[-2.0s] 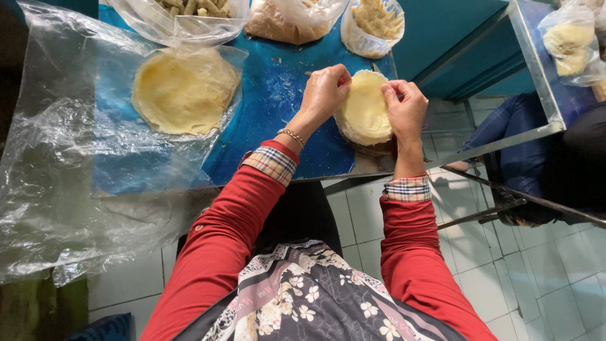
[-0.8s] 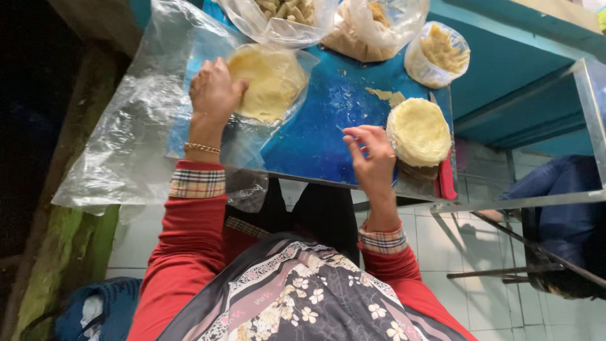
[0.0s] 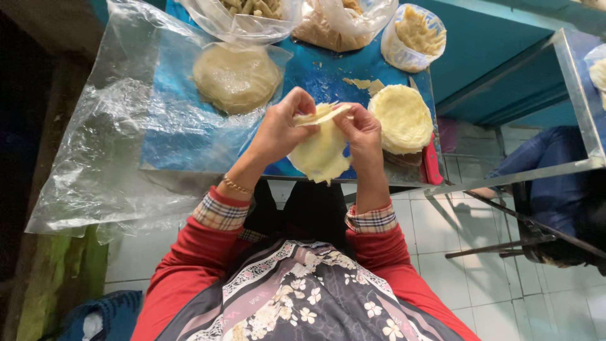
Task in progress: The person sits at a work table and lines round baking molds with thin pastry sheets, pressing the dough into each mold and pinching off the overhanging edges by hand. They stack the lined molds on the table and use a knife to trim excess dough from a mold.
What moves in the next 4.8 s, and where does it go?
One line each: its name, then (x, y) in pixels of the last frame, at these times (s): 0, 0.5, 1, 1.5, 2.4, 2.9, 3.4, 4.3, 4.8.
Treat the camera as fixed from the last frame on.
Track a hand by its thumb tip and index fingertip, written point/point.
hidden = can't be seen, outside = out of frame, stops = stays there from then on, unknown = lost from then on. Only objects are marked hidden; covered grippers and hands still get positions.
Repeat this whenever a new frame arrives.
red-handled knife: (430, 153) (430, 153) (430, 153) (430, 153) (430, 142) (439, 134) (325, 130) (333, 166) (355, 176)
ragged pastry sheet: (321, 144) (313, 142) (314, 162) (310, 140) (317, 139) (311, 139) (310, 134) (313, 140) (309, 141)
left hand: (315, 125)/(310, 110) (304, 103)/(306, 110) (304, 110)/(304, 101) (301, 101)/(305, 102) (308, 126)/(316, 119) (325, 112)/(331, 108) (295, 121)/(297, 115) (304, 122)/(299, 119) (302, 126)/(300, 105)
right hand: (333, 114)/(332, 104) (332, 118)/(333, 115) (327, 141)/(326, 137) (313, 108)/(314, 102) (426, 149)/(432, 138) (441, 152)/(449, 136) (342, 171)/(340, 145) (360, 225)/(356, 195) (374, 224)/(374, 198)

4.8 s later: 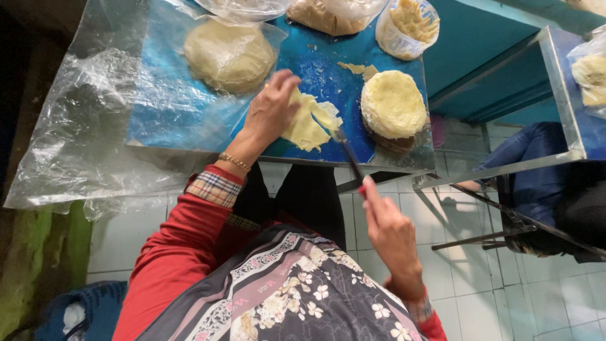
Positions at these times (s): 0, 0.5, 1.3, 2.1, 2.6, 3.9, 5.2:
red-handled knife: (349, 156) (353, 106) (351, 127) (316, 143) (327, 141) (311, 161) (420, 120)
pastry trimmings: (327, 116) (334, 91) stops
left hand: (297, 107)/(295, 85) (295, 92)/(289, 86) (283, 132)/(283, 99) (302, 153)/(302, 150) (275, 126)/(274, 121) (284, 120)/(304, 119) (277, 126)/(272, 120)
right hand: (367, 205)/(368, 178) (357, 152)/(362, 124) (355, 169)/(363, 142) (329, 194)/(331, 161) (338, 190)/(342, 160) (331, 218)/(327, 184) (310, 137)/(314, 131)

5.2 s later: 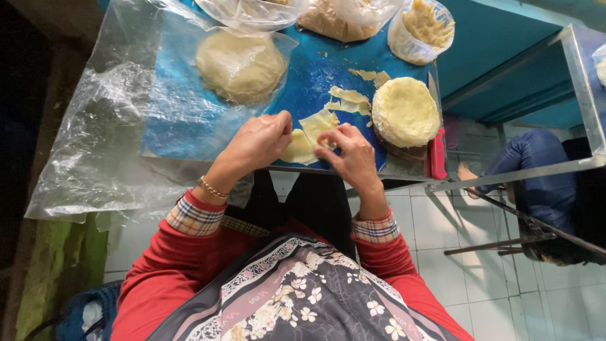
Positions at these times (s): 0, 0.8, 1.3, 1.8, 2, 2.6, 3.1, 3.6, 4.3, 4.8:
ragged pastry sheet: (308, 139) (280, 154) (278, 152) (277, 154) (275, 154) (295, 141) (290, 134) (288, 135) (250, 60) (255, 62)
left hand: (287, 136)/(282, 130) (279, 146)/(280, 137) (275, 143)/(278, 133) (274, 145)/(276, 136) (273, 146)/(276, 136) (289, 135)/(292, 122) (283, 133)/(281, 104) (281, 130)/(287, 116) (244, 51)/(236, 18) (234, 54)/(229, 24)
right hand: (320, 147)/(324, 141) (327, 141)/(328, 137) (341, 134)/(335, 131) (351, 95)/(349, 92) (352, 108)/(348, 107) (319, 131)/(315, 118) (323, 144)/(326, 136) (294, 122)/(292, 108) (351, 134)/(354, 123) (365, 125)/(368, 107)

